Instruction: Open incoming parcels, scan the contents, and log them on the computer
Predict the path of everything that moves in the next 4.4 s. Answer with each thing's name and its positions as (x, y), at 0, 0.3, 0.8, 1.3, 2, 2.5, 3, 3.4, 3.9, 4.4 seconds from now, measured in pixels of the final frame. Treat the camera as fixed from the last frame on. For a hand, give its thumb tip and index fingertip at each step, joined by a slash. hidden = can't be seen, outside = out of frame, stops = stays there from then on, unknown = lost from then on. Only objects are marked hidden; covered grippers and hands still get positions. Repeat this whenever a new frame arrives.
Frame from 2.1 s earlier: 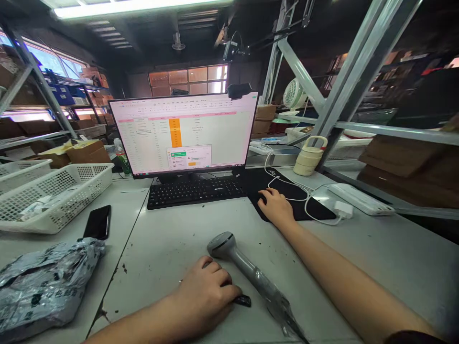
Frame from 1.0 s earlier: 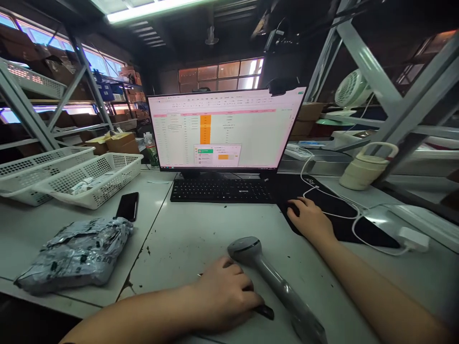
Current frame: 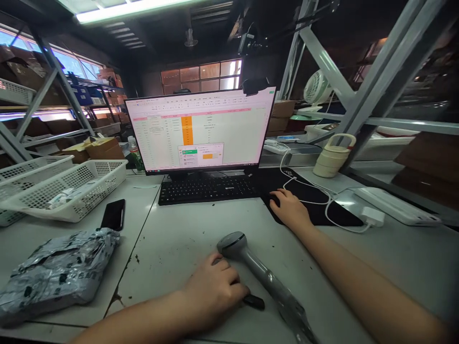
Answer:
grey plastic mailer parcel: (60, 270) (60, 270) (60, 270) (60, 270) (60, 270) (60, 270) (10, 314) (53, 284) (111, 301) (128, 304)
slim black utility knife: (229, 290) (229, 290) (229, 290) (229, 290) (229, 290) (229, 290) (229, 290) (229, 290) (221, 273) (266, 231)
black computer mouse: (280, 201) (278, 200) (280, 201) (280, 202) (279, 201) (279, 202) (285, 199) (288, 205) (295, 219) (295, 219)
right hand: (272, 199)/(270, 194) (269, 199)/(268, 194) (273, 200)/(270, 194) (273, 200)/(270, 194) (271, 200)/(269, 194) (271, 200)/(269, 193) (273, 192)/(273, 179) (234, 231)/(218, 217) (224, 283)/(207, 259) (253, 231)/(245, 218)

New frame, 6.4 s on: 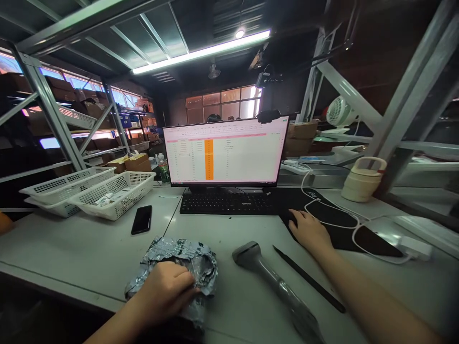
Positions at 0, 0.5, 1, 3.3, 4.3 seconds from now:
grey plastic mailer parcel: (176, 273) (175, 276) (175, 280) hidden (156, 283)
slim black utility knife: (308, 278) (308, 278) (308, 278) (308, 278) (188, 281)
black computer mouse: (299, 222) (303, 227) (301, 225) (293, 240) (293, 240)
left hand: (195, 284)/(187, 291) (197, 283)/(182, 291) (186, 287)/(181, 282) unknown
right hand: (291, 219)/(290, 212) (291, 223)/(293, 214) (292, 223)/(291, 214) outside/(210, 291) (187, 309)/(179, 287)

